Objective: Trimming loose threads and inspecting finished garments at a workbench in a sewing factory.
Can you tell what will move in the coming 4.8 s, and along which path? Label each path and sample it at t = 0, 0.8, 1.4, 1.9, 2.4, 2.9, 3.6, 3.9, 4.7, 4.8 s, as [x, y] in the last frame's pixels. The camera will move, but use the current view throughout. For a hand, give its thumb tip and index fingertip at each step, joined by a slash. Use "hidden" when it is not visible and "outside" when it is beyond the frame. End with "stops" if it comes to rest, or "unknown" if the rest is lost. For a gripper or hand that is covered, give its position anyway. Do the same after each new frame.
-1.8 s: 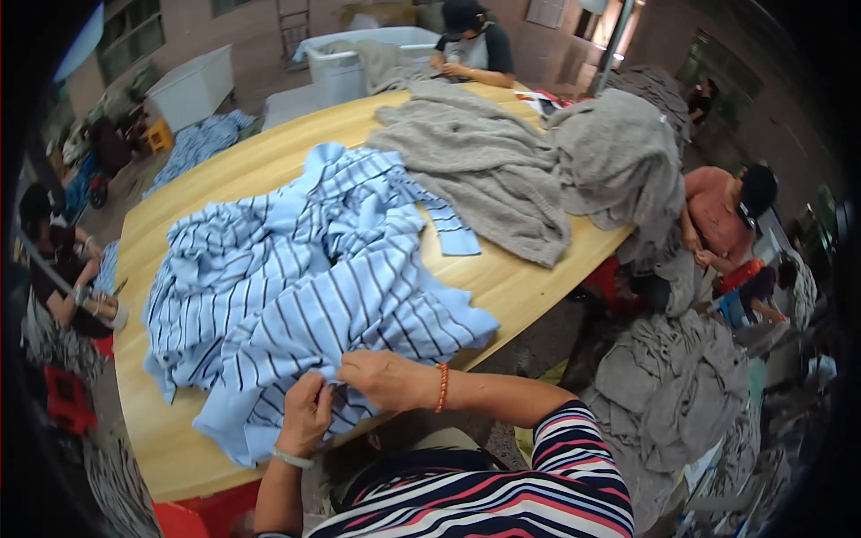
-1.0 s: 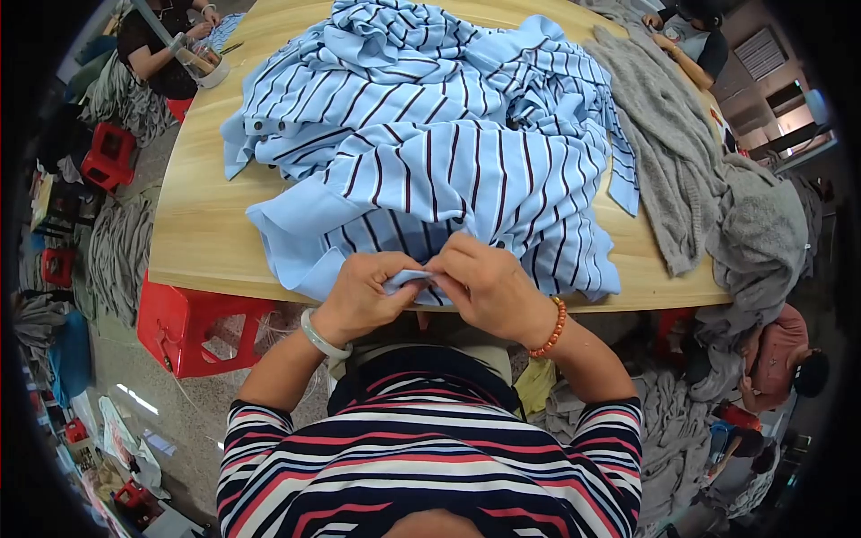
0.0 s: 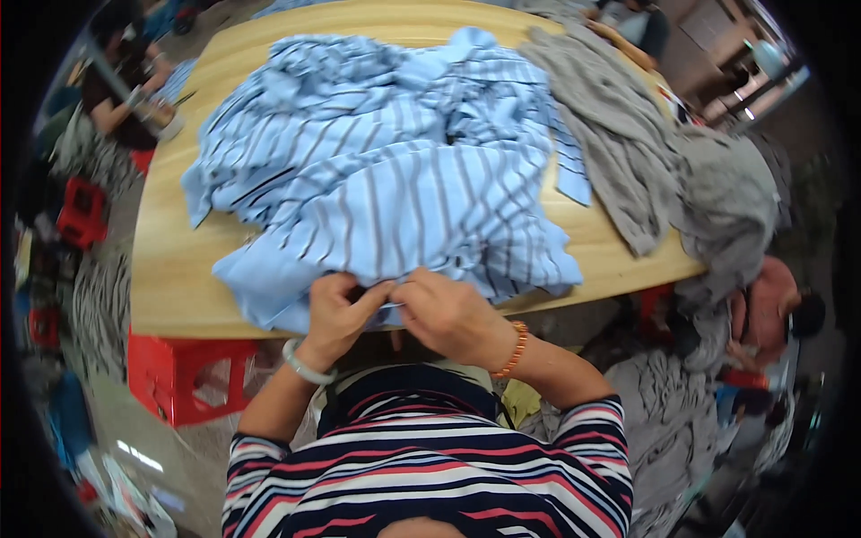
light blue striped shirt: [404, 235] [415, 231] [394, 232] [390, 233] [396, 235] [401, 229] [413, 228] [406, 228] [393, 229] [386, 227]
left hand: [389, 285]/[380, 295] [382, 293]/[382, 287] [385, 284]/[384, 279] [364, 320]/[362, 319] [356, 334]/[356, 322] [366, 293]/[379, 274] [351, 299]/[348, 299] [358, 300]/[353, 301] [363, 296]/[360, 291] [365, 291]/[362, 285]
right hand: [407, 307]/[401, 296] [421, 302]/[400, 282] [418, 286]/[405, 279] [411, 279]/[420, 280] [378, 335]/[371, 325] [388, 335]/[384, 328] [380, 322]/[375, 308] [384, 316]/[371, 290] [404, 302]/[381, 285] [403, 300]/[385, 285]

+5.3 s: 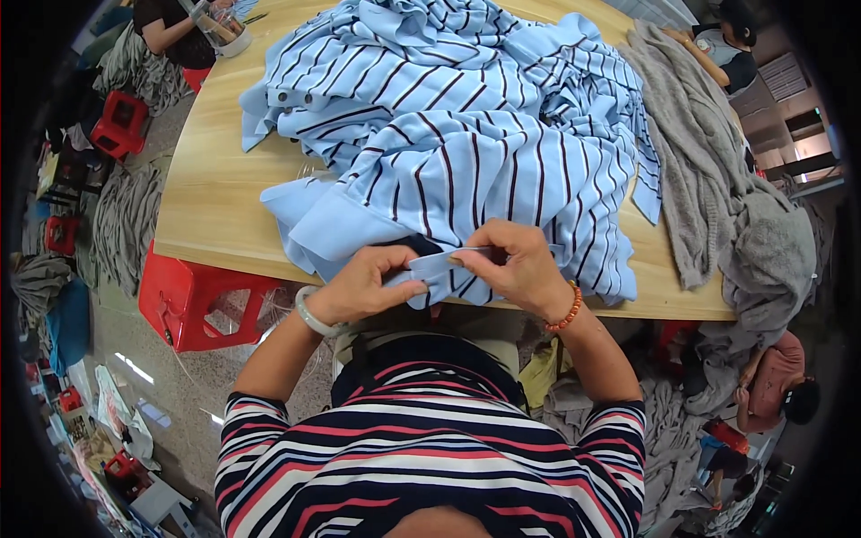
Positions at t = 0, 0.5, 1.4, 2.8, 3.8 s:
light blue striped shirt: [457, 202] [451, 204] [488, 206] [518, 211] [510, 210]
left hand: [423, 285]/[424, 278] [420, 300]/[423, 287] [418, 305]/[421, 289] [351, 238]/[368, 233] [393, 268]/[402, 246]
right hand: [464, 257]/[472, 255] [436, 290]/[430, 276] [433, 319]/[444, 306] [407, 305]/[409, 297] [432, 304]/[432, 285]

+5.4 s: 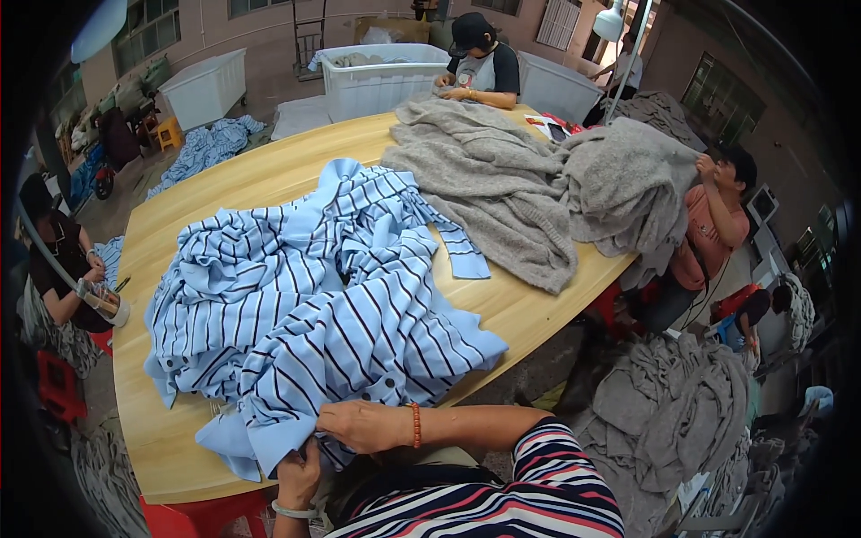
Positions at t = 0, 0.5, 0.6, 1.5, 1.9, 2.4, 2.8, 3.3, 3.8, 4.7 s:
light blue striped shirt: [357, 356] [353, 348] [346, 355] [355, 353] [358, 351] [353, 351] [335, 404] [389, 389] [457, 379] hidden
left hand: [313, 444]/[311, 435] [313, 441]/[314, 427] [306, 442]/[311, 429] [321, 442]/[318, 431] [318, 438]/[318, 430] [296, 449]/[295, 443] [296, 508]/[269, 491] [416, 414]/[389, 372] [413, 430]/[383, 367] [304, 422]/[264, 389]
right hand: [334, 435]/[327, 430] [330, 431]/[329, 428] [329, 432]/[327, 430] [313, 429]/[326, 431] [311, 426]/[325, 429] [322, 435]/[308, 413] [362, 383]/[346, 343] [434, 424]/[427, 315] [493, 404]/[470, 356] [197, 32]/outside

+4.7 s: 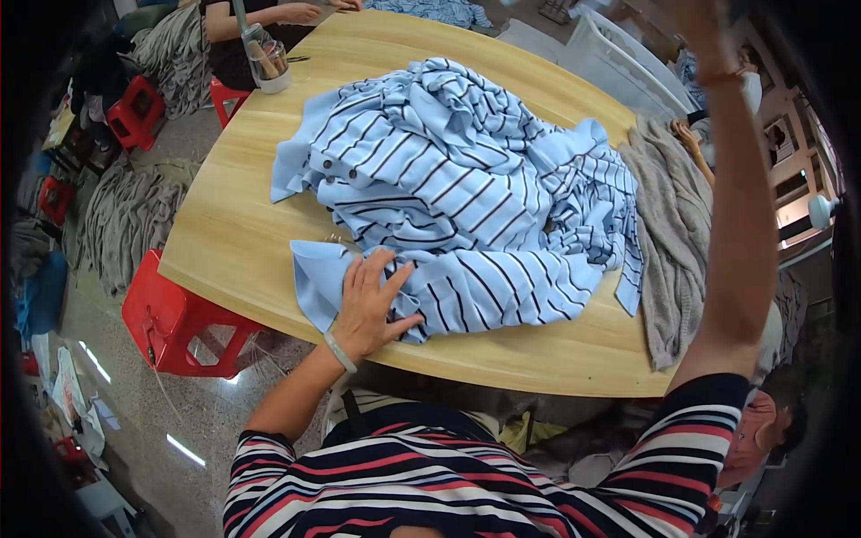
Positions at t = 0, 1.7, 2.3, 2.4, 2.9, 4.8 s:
light blue striped shirt: [410, 175] [410, 175] [458, 56] [463, 50] [553, 232] [491, 255]
left hand: [415, 319]/[409, 265] [401, 331]/[390, 282] [407, 322]/[399, 273] stops

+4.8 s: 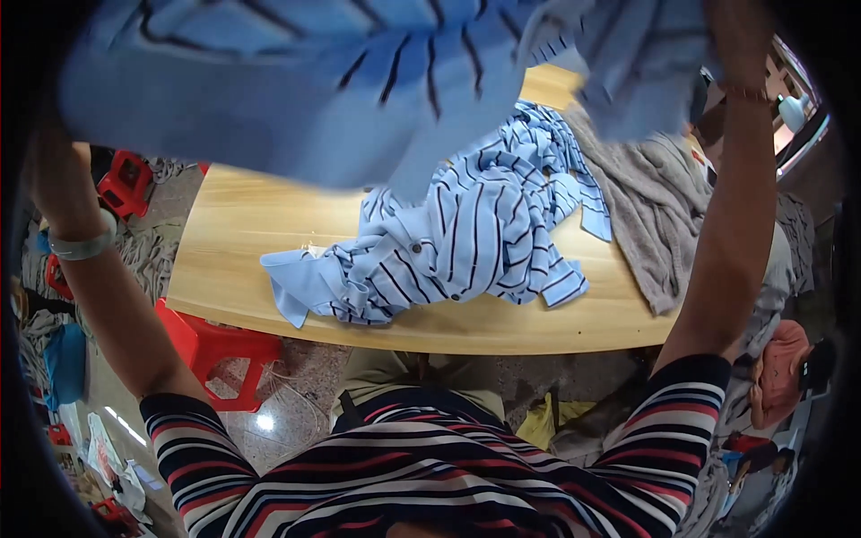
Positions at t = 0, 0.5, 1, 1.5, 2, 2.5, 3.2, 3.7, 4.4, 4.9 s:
light blue striped shirt: hidden [446, 239] [464, 239] [471, 243] [480, 238] [478, 245] [450, 250] [475, 243] [483, 228] [471, 238]

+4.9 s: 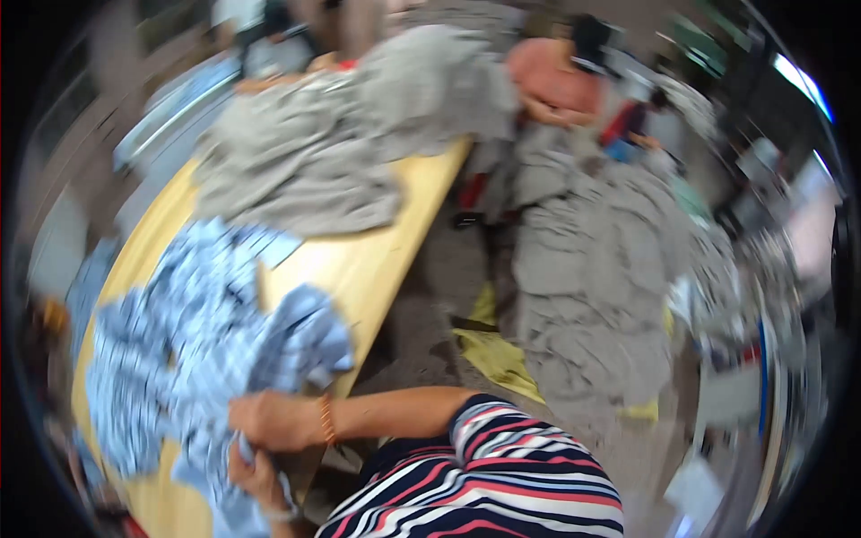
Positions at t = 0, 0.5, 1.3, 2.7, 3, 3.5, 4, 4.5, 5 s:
light blue striped shirt: [249, 370] [237, 398] [254, 368] [254, 358] [257, 360] [259, 357] [253, 377] [244, 407] [245, 403]
left hand: [257, 445]/[251, 437] [286, 436]/[280, 431] [241, 427]/[254, 456] [259, 435]/[258, 436] [254, 433]/[258, 434] [250, 430]/[250, 424] [267, 445]/[271, 445] [284, 452]/[279, 442] [280, 459]/[272, 437]
right hand: [254, 432]/[249, 424] [269, 410]/[255, 413] [266, 428]/[264, 423] [266, 422]/[267, 415] [266, 425]/[265, 419] [270, 417]/[266, 414] [271, 403]/[272, 395] [278, 435]/[269, 434] [293, 443]/[279, 443]

